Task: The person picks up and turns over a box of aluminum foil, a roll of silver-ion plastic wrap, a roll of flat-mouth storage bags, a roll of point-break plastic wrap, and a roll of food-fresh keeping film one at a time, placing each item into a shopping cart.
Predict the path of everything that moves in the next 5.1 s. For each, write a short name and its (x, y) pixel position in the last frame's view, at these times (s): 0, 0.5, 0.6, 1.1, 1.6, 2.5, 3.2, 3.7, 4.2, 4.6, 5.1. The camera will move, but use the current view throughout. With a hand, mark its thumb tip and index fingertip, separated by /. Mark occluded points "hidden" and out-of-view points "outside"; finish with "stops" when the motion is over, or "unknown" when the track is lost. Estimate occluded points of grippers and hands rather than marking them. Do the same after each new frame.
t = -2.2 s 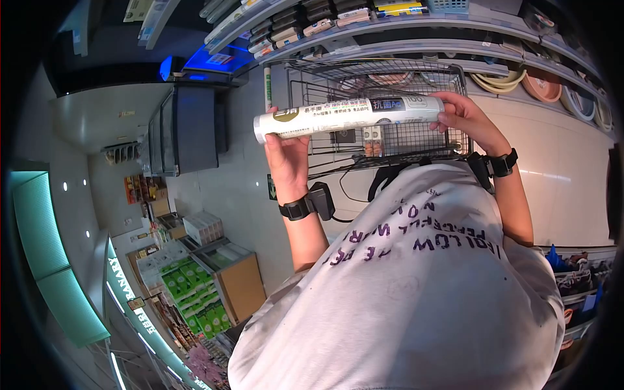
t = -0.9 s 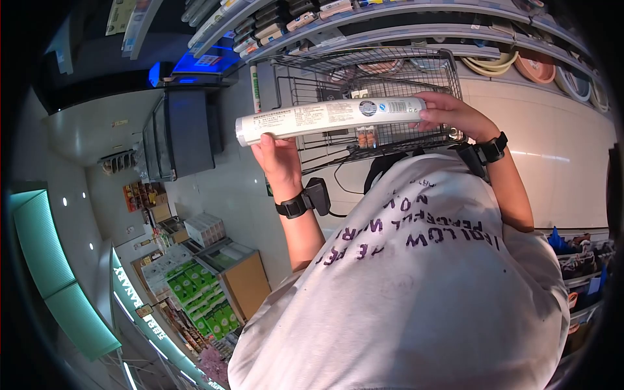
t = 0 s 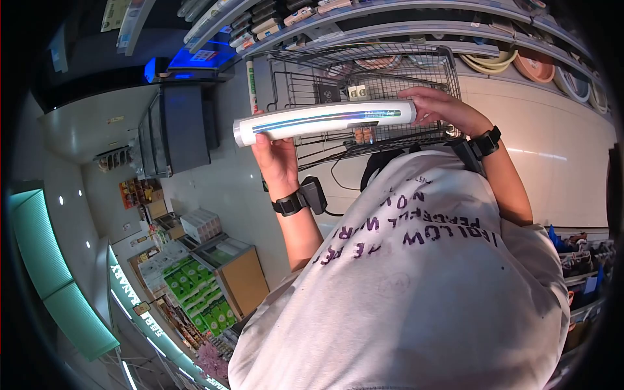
white Silver-Ion plastic wrap roll: (325, 118) (335, 116) (335, 116) (331, 118) (340, 88) (364, 104) (366, 111) (358, 117) stops
left hand: (254, 137)/(258, 111) (273, 132)/(269, 106) (272, 133)/(269, 108) (272, 133)/(276, 125) (304, 136)/(304, 123) (352, 119)/(353, 116) (350, 114)/(355, 118) (308, 96)/(318, 95) (163, 134)/(174, 121) (69, 128)/(80, 106) outside
right hand: (417, 97)/(405, 102) (423, 95)/(411, 111) (423, 93)/(412, 114) (410, 100)/(400, 113) (397, 53)/(377, 53) (366, 116)/(373, 111) (367, 124)/(373, 119) (371, 135)/(379, 137) (334, 24)/(333, 21) unknown

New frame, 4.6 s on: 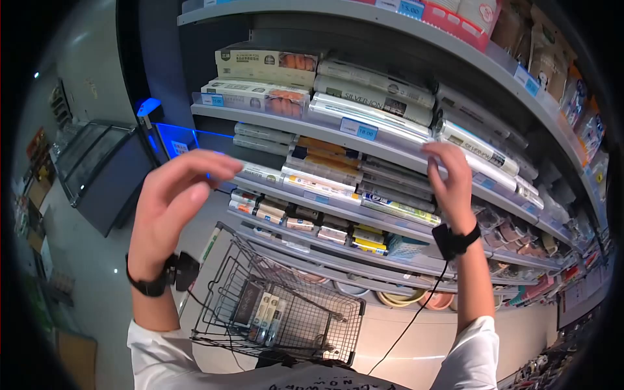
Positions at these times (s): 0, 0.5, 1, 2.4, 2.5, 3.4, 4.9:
white Silver-Ion plastic wrap roll: (372, 111) (371, 112) (375, 112) (307, 243) (289, 268) (215, 315) (247, 323)
left hand: (205, 189)/(226, 177) (338, 107)/(340, 101) (335, 115)/(340, 104) (244, 241)/(231, 196) (241, 275)/(223, 239) (176, 308)/(190, 299) (194, 311)/(178, 290)
right hand: (434, 160)/(429, 151) (415, 136)/(409, 125) (417, 142)/(416, 130) (366, 285)/(376, 259) (333, 314)/(345, 293) (262, 357)/(272, 337) (298, 351)/(309, 334)

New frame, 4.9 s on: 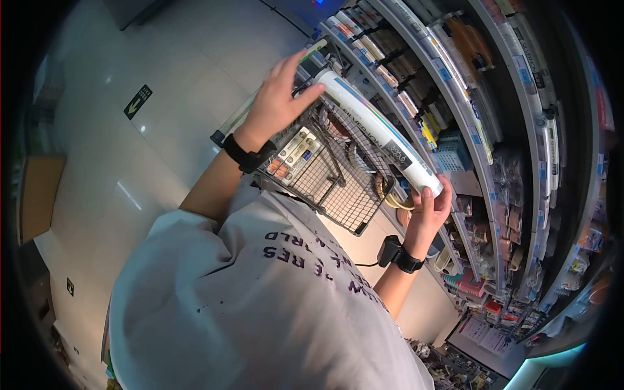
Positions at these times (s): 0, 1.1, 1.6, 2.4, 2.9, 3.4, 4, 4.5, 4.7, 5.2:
white Silver-Ion plastic wrap roll: (381, 132) (330, 122) (335, 126) (327, 121) (331, 118) (332, 123) (328, 129) (319, 132) (318, 136) (326, 144)
left hand: (320, 87)/(308, 53) (289, 82)/(296, 72) (290, 89)/(307, 73) (290, 82)/(296, 79) (301, 98)/(306, 74) (301, 115)/(314, 79) (299, 88)/(313, 80) (298, 88)/(302, 93) (298, 94)/(298, 98) (314, 108)/(314, 110)
right hand: (423, 186)/(435, 174) (374, 187)/(373, 172) (372, 192)/(388, 174) (381, 180)/(377, 170) (390, 177)/(366, 177) (378, 182)/(373, 170) (374, 190)/(373, 177) (371, 185)/(352, 184) (358, 188)/(348, 187) (370, 190)/(345, 195)

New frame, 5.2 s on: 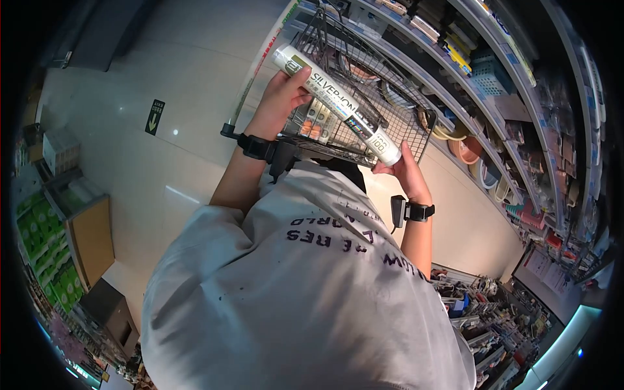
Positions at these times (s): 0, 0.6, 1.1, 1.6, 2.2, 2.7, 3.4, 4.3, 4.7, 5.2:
white Silver-Ion plastic wrap roll: (339, 102) (357, 114) (357, 133) (356, 131) (329, 134) (327, 131) (340, 119) stops
left hand: (307, 70)/(310, 71) (377, 73)/(368, 76) (363, 81)/(355, 85) (369, 121)/(357, 116) (344, 128)/(333, 128) (334, 125)/(333, 124) (273, 26)/(264, 8) (332, 22)/outside unknown
right hand: (404, 141)/(378, 151) (391, 155)/(394, 146) (420, 148)/(415, 142) (389, 110)/(376, 119) (337, 121)/(340, 123) (339, 118)/(341, 127) (359, 155)/(356, 151) (478, 138)/(474, 132) (603, 147)/(605, 137) unknown

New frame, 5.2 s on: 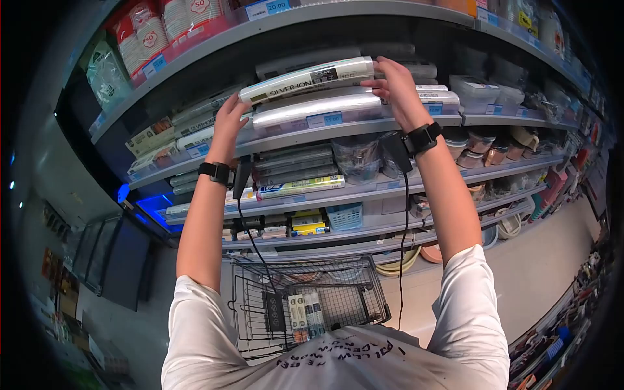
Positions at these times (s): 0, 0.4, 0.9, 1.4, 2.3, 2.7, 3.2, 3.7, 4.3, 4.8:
white Silver-Ion plastic wrap roll: (306, 80) (279, 227) (249, 298) (253, 307) (260, 296) (260, 290) (262, 297) stops
left hand: (244, 102)/(237, 94) (224, 227)/(217, 213) (205, 313)/(193, 289) (212, 329)/(200, 308) (213, 314)/(204, 286) (214, 296)/(208, 281) (212, 298)/(214, 294) (220, 303)/(215, 289) stops
right hand: (378, 65)/(375, 60) (328, 247)/(337, 218) (303, 294)/(295, 276) (306, 300)/(298, 284) (313, 296)/(310, 278) (316, 285)/(312, 287) (318, 289)/(312, 289) (325, 279)/(319, 297) (318, 292)/(312, 290) (319, 284)/(316, 301)

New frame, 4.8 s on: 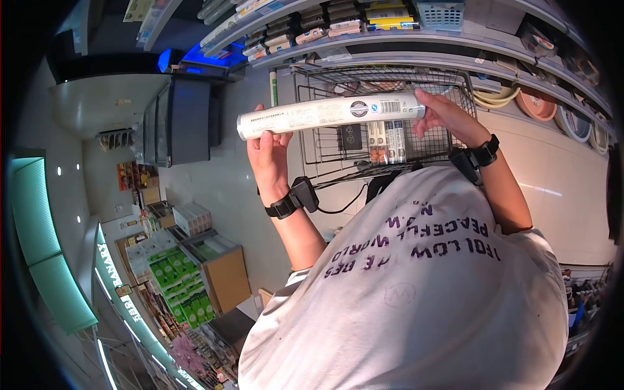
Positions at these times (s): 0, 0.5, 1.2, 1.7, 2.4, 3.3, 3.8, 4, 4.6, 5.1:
white Silver-Ion plastic wrap roll: (331, 111) (323, 115) (327, 121) (333, 122) (329, 121) (411, 122) (406, 128) (405, 130) (404, 137) (404, 137)
left hand: (267, 130)/(262, 111) (262, 134)/(251, 110) (259, 145)/(251, 107) (253, 138)/(260, 116) (265, 123)/(262, 108) (407, 147)/(401, 127) (404, 139)/(403, 139) (406, 143)/(406, 143) (294, 110)/(290, 100) (286, 118)/(273, 118)
right hand: (419, 90)/(410, 117) (408, 107)/(403, 117) (417, 123)/(410, 122) (421, 99)/(419, 140) (406, 130)/(397, 115) (411, 122)/(408, 129) (406, 140)/(414, 134) (406, 143)/(413, 138) (418, 168)/(420, 171) (462, 142)/(463, 143)

